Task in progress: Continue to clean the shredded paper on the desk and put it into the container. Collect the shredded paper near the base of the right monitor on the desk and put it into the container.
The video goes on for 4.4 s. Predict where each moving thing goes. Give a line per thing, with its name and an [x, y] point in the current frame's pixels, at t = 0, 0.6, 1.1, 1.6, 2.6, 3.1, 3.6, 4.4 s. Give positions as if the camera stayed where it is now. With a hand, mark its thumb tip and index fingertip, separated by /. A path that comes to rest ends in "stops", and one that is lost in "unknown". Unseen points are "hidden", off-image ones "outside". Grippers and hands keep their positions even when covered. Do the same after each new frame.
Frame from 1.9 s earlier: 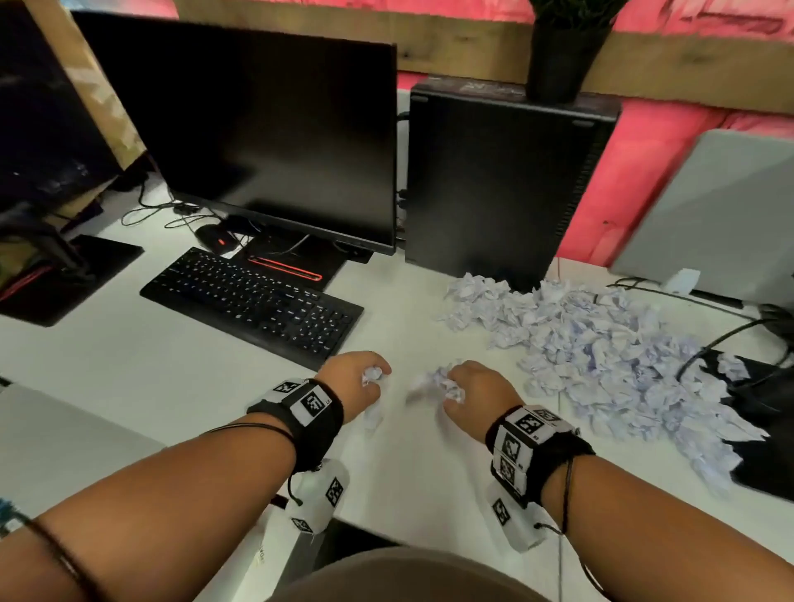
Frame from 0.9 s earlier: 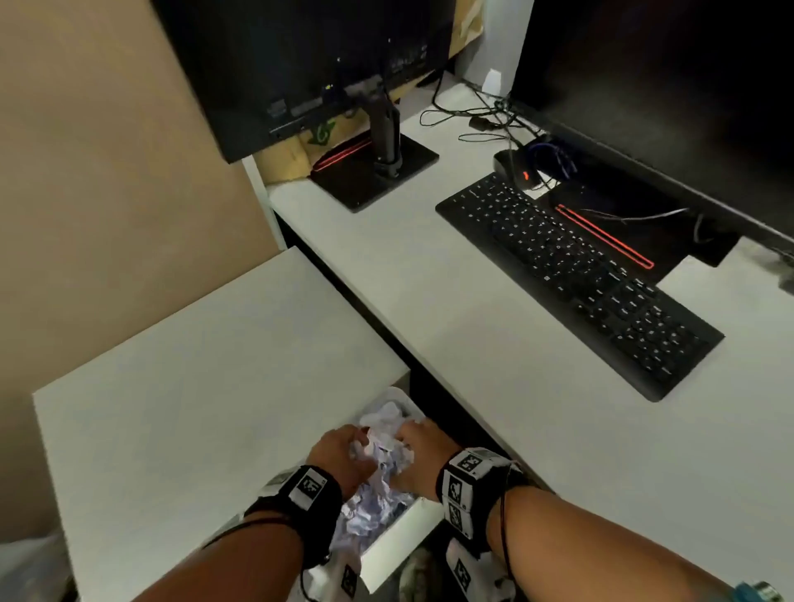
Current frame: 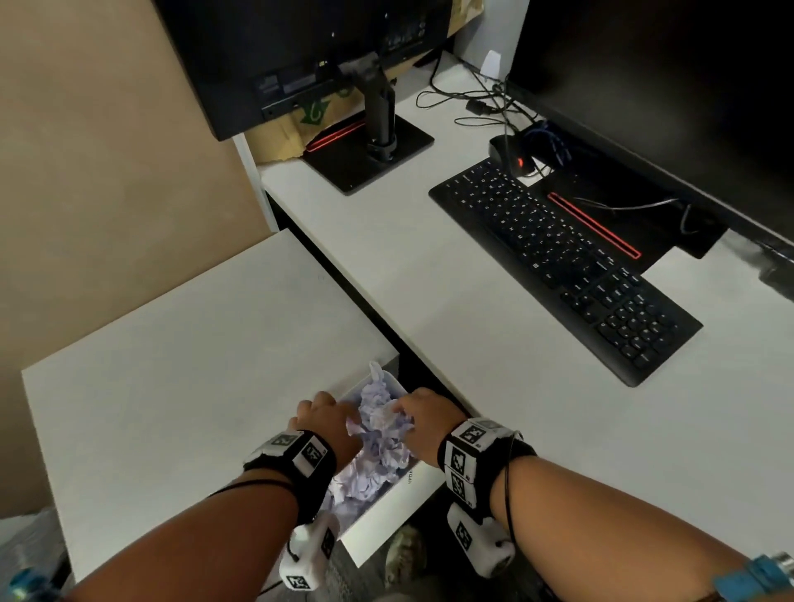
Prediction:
left hand: [358, 435]/[360, 417] [634, 374]/[649, 352] outside outside outside outside outside outside
right hand: [405, 428]/[392, 407] [710, 457]/[696, 427] outside outside outside outside outside outside

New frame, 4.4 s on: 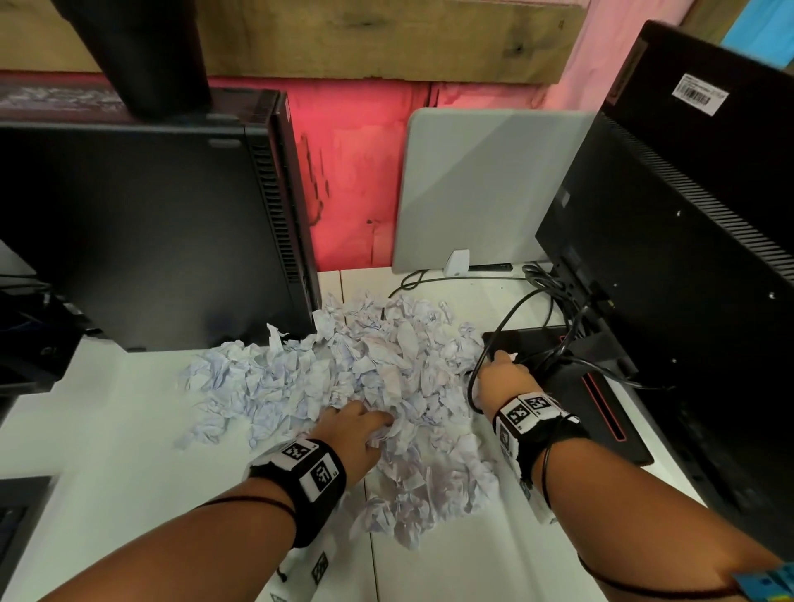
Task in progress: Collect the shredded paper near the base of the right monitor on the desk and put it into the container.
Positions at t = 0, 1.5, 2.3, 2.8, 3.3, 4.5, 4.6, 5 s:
handful of crumpled white paper scraps: hidden hidden hidden hidden [344, 496] [357, 531] [359, 534] [343, 540]
handful of crumpled white paper scraps: hidden hidden hidden hidden [460, 498] [392, 543] [395, 557] [405, 535]
left hand: [380, 438]/[393, 409] [394, 470]/[371, 470] [377, 528]/[387, 524] [359, 511]/[369, 504] [346, 497]/[366, 497] [368, 538]/[366, 492] [370, 542]/[363, 507] [355, 542]/[339, 513]
right hand: [487, 383]/[485, 375] [458, 488]/[477, 468] [483, 465]/[459, 466] [472, 481]/[491, 488] [441, 508]/[458, 497] [411, 567]/[386, 520] [410, 568]/[397, 538] [403, 539]/[401, 526]

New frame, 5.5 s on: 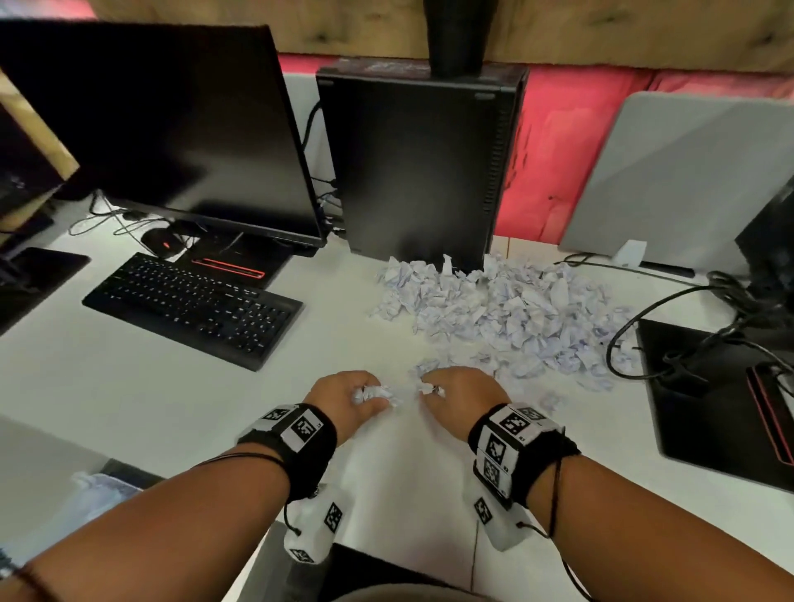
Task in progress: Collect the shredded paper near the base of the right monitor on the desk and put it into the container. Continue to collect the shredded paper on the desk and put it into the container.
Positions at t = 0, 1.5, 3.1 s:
handful of crumpled white paper scraps: [373, 395] [72, 563] hidden
handful of crumpled white paper scraps: [428, 389] [90, 542] hidden
left hand: [390, 400]/[384, 397] [86, 591]/[73, 531] [86, 568]/[94, 529]
right hand: [425, 383]/[420, 372] [93, 550]/[81, 517] [91, 530]/[107, 520]

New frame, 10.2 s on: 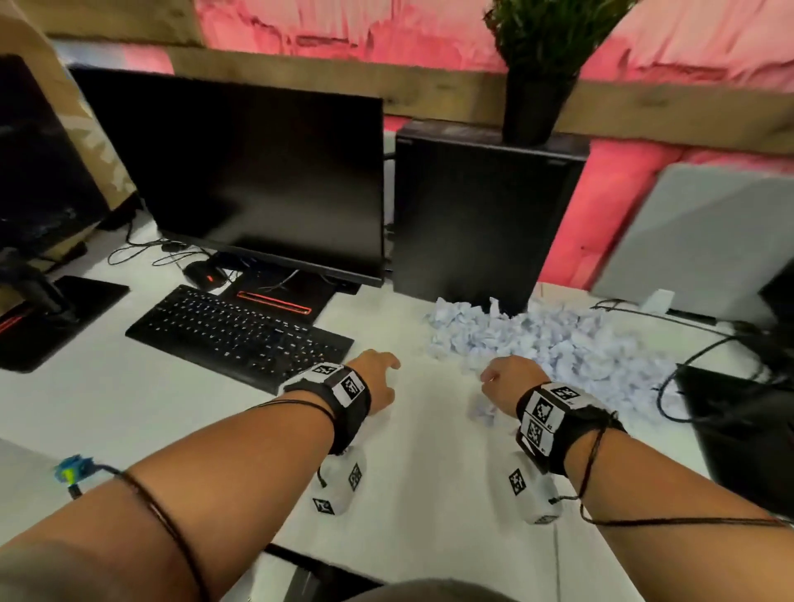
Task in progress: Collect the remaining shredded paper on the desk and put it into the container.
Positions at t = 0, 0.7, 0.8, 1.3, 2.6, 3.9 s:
handful of crumpled white paper scraps: hidden [494, 411] [494, 411] [494, 411] [497, 420] [463, 440]
handful of crumpled white paper scraps: hidden [598, 428] [598, 428] [598, 428] [598, 428] [565, 399]
left hand: [384, 389]/[395, 362] [501, 424]/[512, 389] [496, 409]/[504, 386] [506, 438]/[490, 388] [524, 424]/[512, 408] [482, 441]/[486, 430]
right hand: [489, 380]/[486, 381] [597, 445]/[591, 424] [597, 438]/[595, 423] [581, 461]/[592, 440] [573, 406]/[595, 419] [552, 410]/[544, 395]

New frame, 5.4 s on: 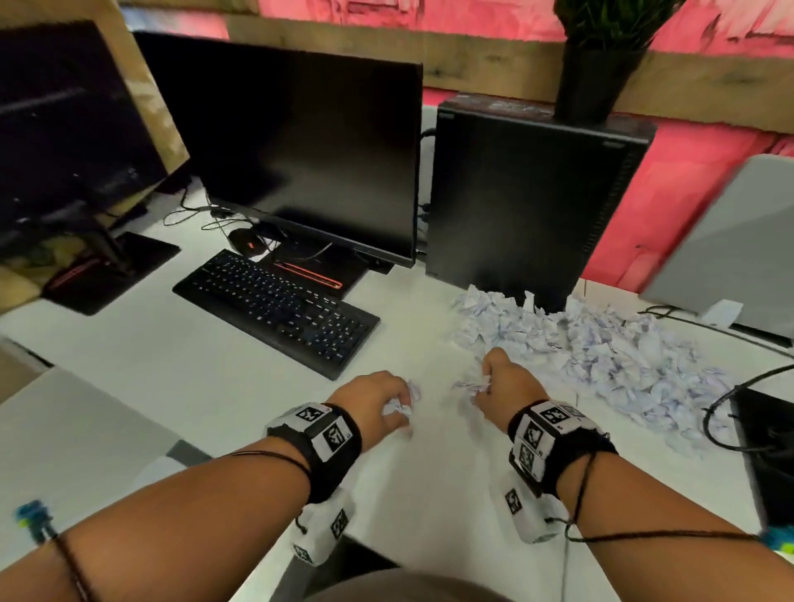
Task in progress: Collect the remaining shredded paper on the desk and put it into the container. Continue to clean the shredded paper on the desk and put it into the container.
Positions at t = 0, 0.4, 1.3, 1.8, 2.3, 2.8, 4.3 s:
handful of crumpled white paper scraps: [399, 403] [177, 449] hidden hidden hidden hidden hidden
handful of crumpled white paper scraps: [473, 386] [230, 418] hidden hidden hidden hidden hidden
left hand: [412, 414]/[410, 402] [207, 455]/[191, 450] [112, 536]/[133, 507] [160, 401]/[178, 392] [453, 362]/[473, 360] [627, 412]/[643, 404] [624, 371]/[650, 376]
right hand: [481, 390]/[487, 375] [235, 428]/[220, 398] [118, 479]/[147, 468] [190, 397]/[194, 395] [508, 374]/[504, 377] [688, 465]/[675, 434] [739, 410]/[724, 415]

